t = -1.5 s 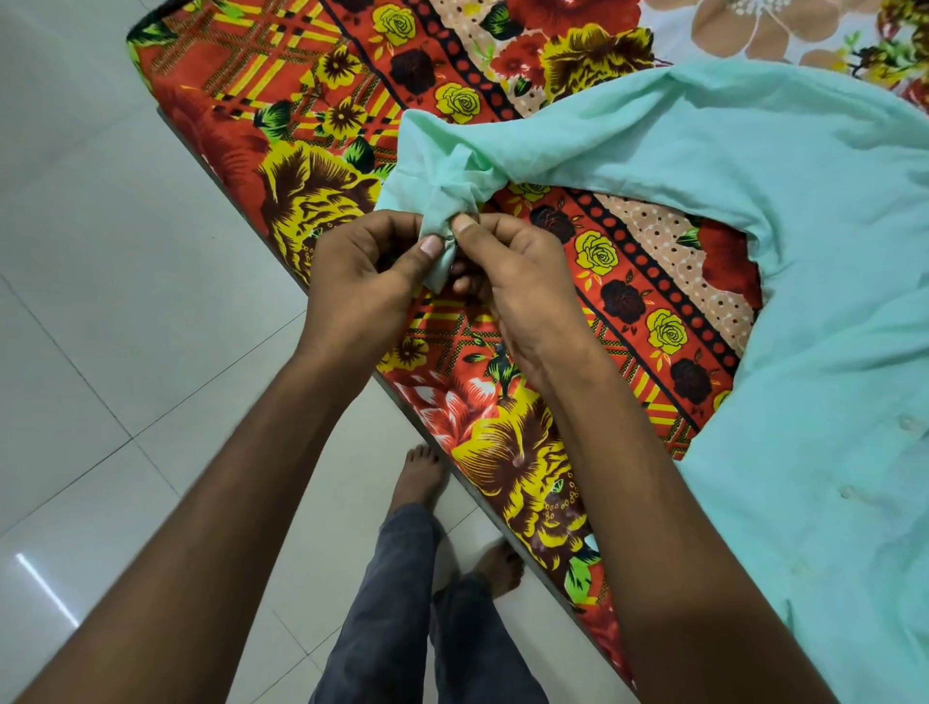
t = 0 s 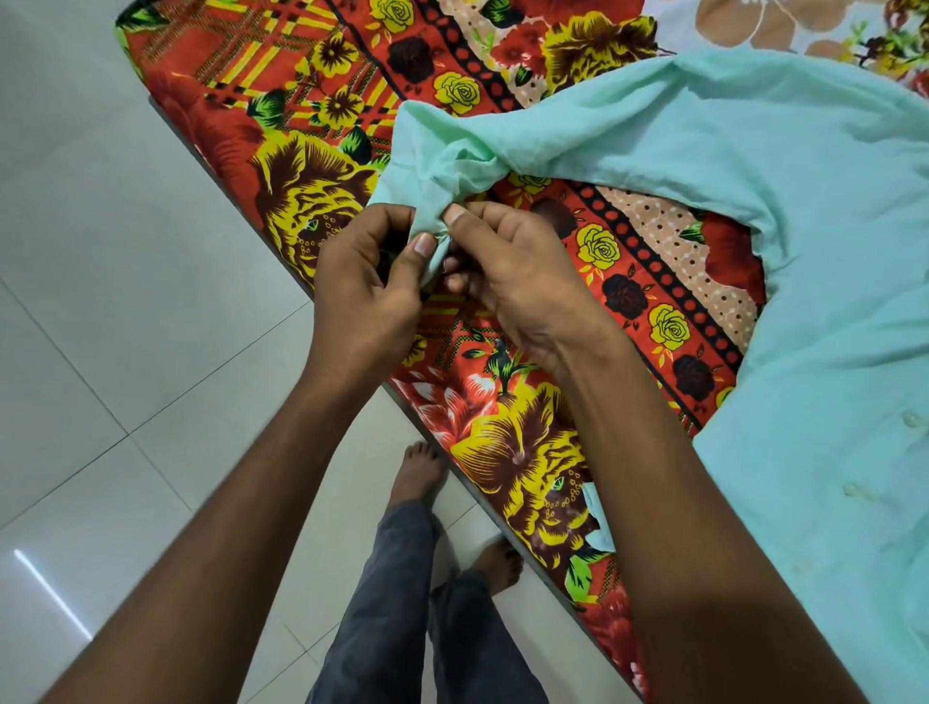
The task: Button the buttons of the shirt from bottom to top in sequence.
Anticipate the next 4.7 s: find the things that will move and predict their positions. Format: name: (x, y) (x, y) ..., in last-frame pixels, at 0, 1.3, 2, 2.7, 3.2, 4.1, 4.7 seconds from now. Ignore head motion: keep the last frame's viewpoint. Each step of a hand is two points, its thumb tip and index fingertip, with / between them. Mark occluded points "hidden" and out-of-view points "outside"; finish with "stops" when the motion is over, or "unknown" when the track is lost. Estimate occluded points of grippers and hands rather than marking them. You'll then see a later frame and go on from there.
left hand: (426, 235)/(437, 234) (434, 244)/(432, 249) (421, 218)/(419, 217) (427, 218)/(434, 215) (431, 222)/(440, 232) (438, 232)/(436, 251) (438, 210)/(434, 241)
right hand: (447, 217)/(432, 233) (455, 231)/(443, 247) (449, 221)/(443, 210) (454, 224)/(445, 208) (474, 225)/(454, 222) (462, 237)/(453, 235) (457, 237)/(462, 230)

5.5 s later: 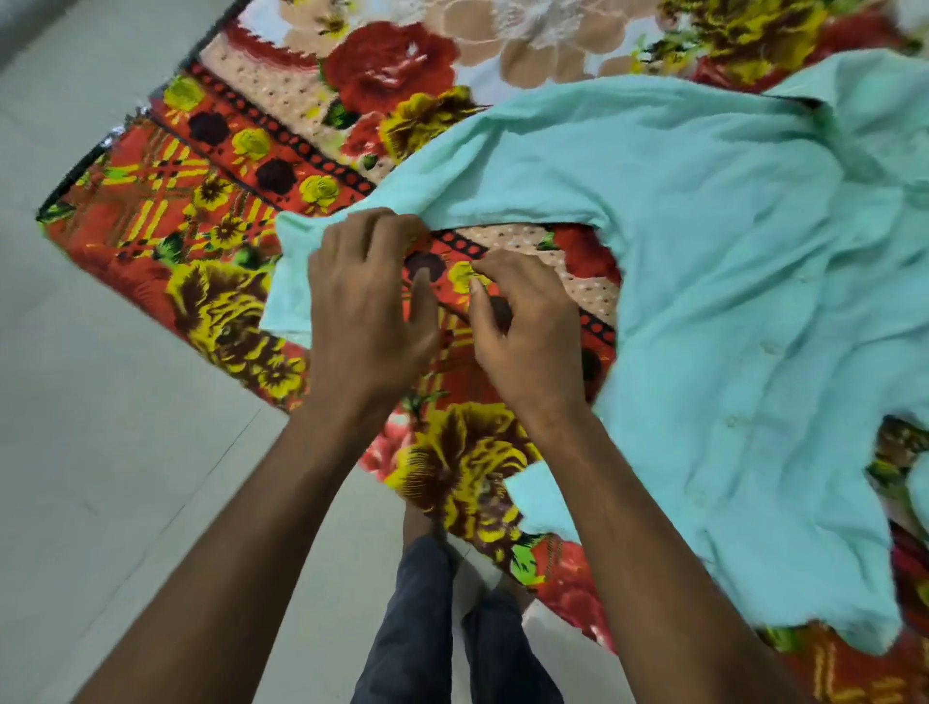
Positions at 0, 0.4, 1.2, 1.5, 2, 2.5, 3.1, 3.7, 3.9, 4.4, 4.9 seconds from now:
mint green button-up shirt: (762, 312) (762, 312) (762, 312) (752, 345) (759, 351) (772, 362) (777, 370) (792, 392) (796, 398) (812, 410) (826, 421)
left hand: (416, 276)/(411, 235) (838, 414)/(835, 367) outside outside outside outside outside outside outside outside outside
right hand: (481, 285)/(479, 268) (855, 427)/(862, 400) outside outside outside outside outside outside outside outside outside

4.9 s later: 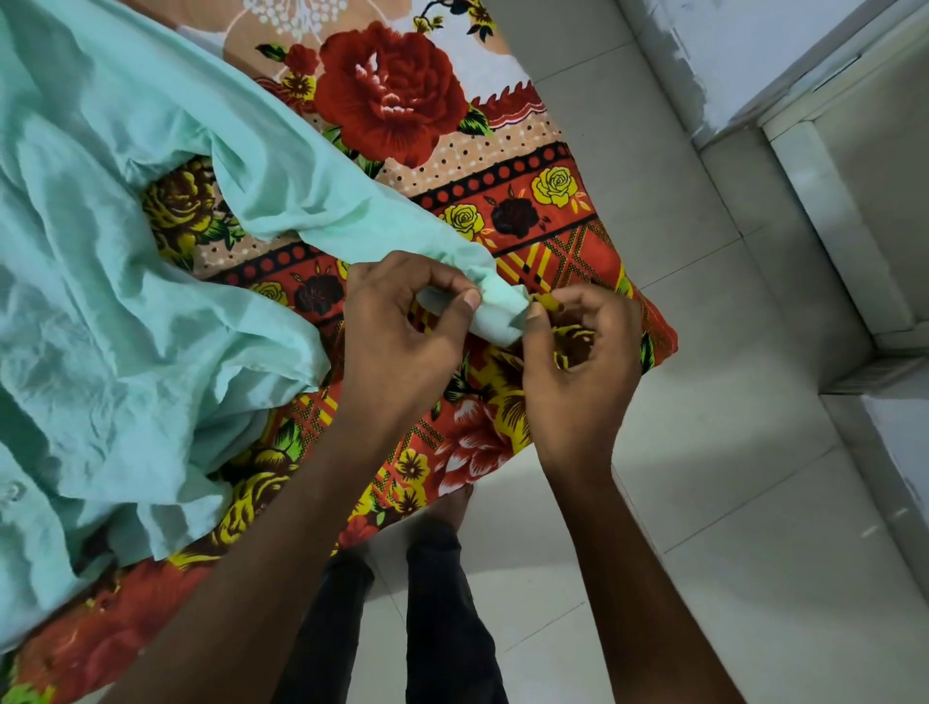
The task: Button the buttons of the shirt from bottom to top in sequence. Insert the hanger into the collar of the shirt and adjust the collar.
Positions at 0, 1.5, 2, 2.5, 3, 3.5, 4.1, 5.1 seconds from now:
mint green button-up shirt: (70, 270) (56, 252) (56, 252) (56, 252) (56, 252) (56, 252) (67, 270) (2, 267)
left hand: (472, 293)/(470, 294) outside outside outside outside outside outside outside
right hand: (543, 310)/(559, 297) outside outside outside outside outside outside outside

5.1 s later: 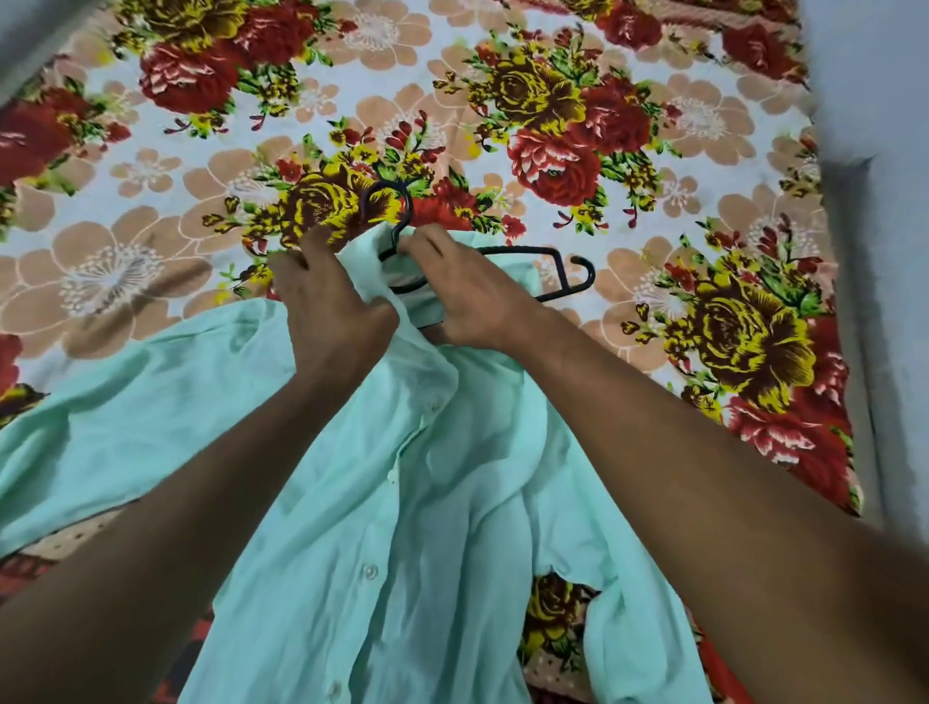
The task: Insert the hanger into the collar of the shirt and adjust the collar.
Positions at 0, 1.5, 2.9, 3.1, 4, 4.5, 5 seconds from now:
mint green button-up shirt: (406, 537) (398, 531) (400, 534) (395, 534) (395, 542) (390, 542) (376, 540)
black plastic hanger: (414, 283) (422, 270) (425, 282) (422, 302) (418, 302) (418, 302) (424, 255)
left hand: (374, 302)/(333, 236) (433, 323)/(448, 245) (465, 295)/(472, 286) (435, 252)/(451, 237) (392, 302)/(379, 245) (344, 302)/(363, 242) (281, 263)/(290, 216)
right hand: (423, 333)/(403, 248) (514, 309)/(533, 317) (525, 237)/(540, 225) (541, 262)/(537, 253) (430, 281)/(441, 271) (414, 287)/(417, 261) (441, 178)/(435, 176)

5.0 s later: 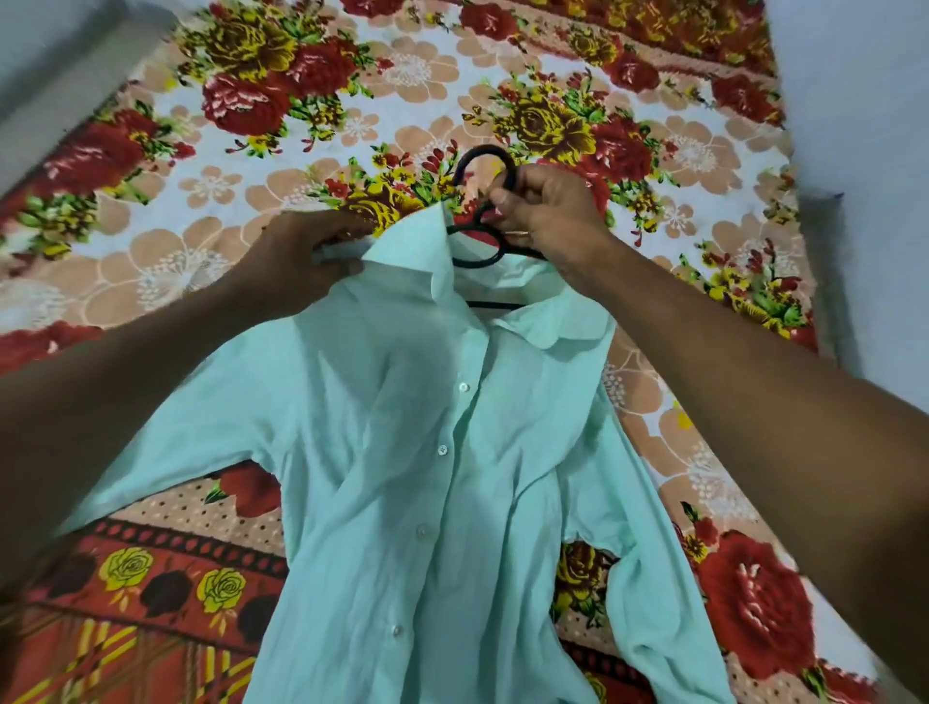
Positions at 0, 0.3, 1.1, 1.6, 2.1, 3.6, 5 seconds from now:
mint green button-up shirt: (428, 508) (458, 442) hidden hidden hidden hidden hidden
black plastic hanger: (476, 264) (552, 10) hidden hidden hidden hidden hidden
left hand: (356, 268)/(364, 230) (271, 35)/(257, 17) unknown
right hand: (496, 202)/(490, 200) outside unknown

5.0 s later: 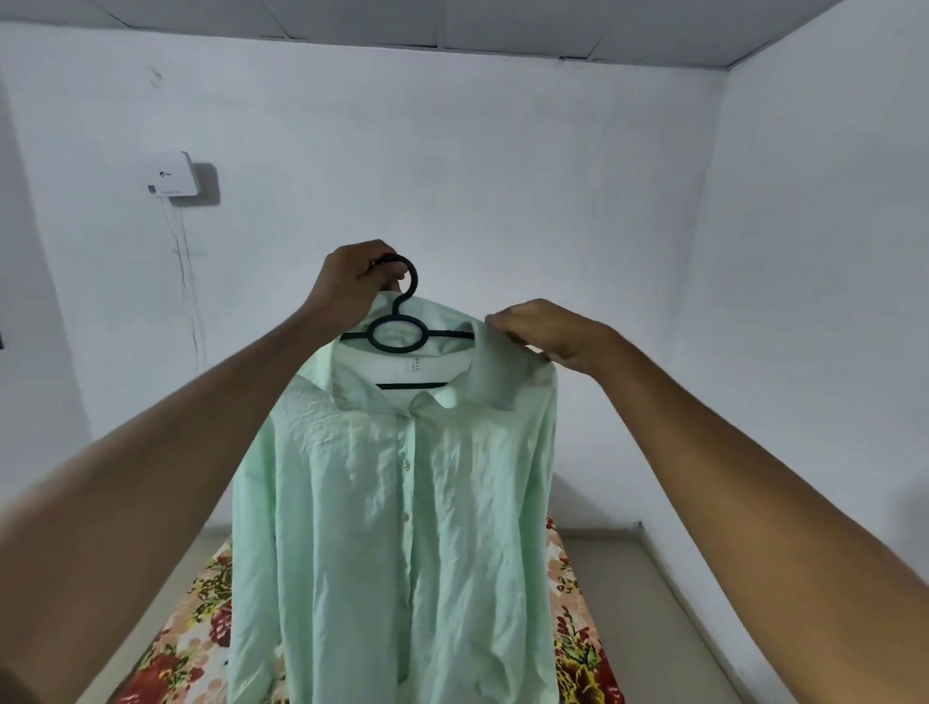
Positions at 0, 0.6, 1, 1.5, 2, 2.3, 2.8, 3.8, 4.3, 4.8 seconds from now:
mint green button-up shirt: (404, 530) (424, 539) (402, 532) (396, 535) outside hidden outside outside outside outside
black plastic hanger: (398, 347) (411, 362) (395, 352) (382, 345) (355, 387) (221, 504) (246, 673) outside outside outside
left hand: (396, 269)/(397, 281) (407, 287)/(409, 296) (391, 277)/(395, 288) (375, 266)/(378, 276) (361, 253)/(361, 262) (285, 259)/(294, 275) (290, 470)/(301, 470) (377, 667)/(377, 669) (368, 677)/(357, 673) outside
right hand: (487, 324)/(487, 338) (475, 316)/(474, 318) (488, 334)/(493, 346) (513, 390)/(524, 381) (466, 394)/(489, 382) (433, 459)/(454, 427) (411, 640)/(420, 591) outside outside/(419, 683) outside

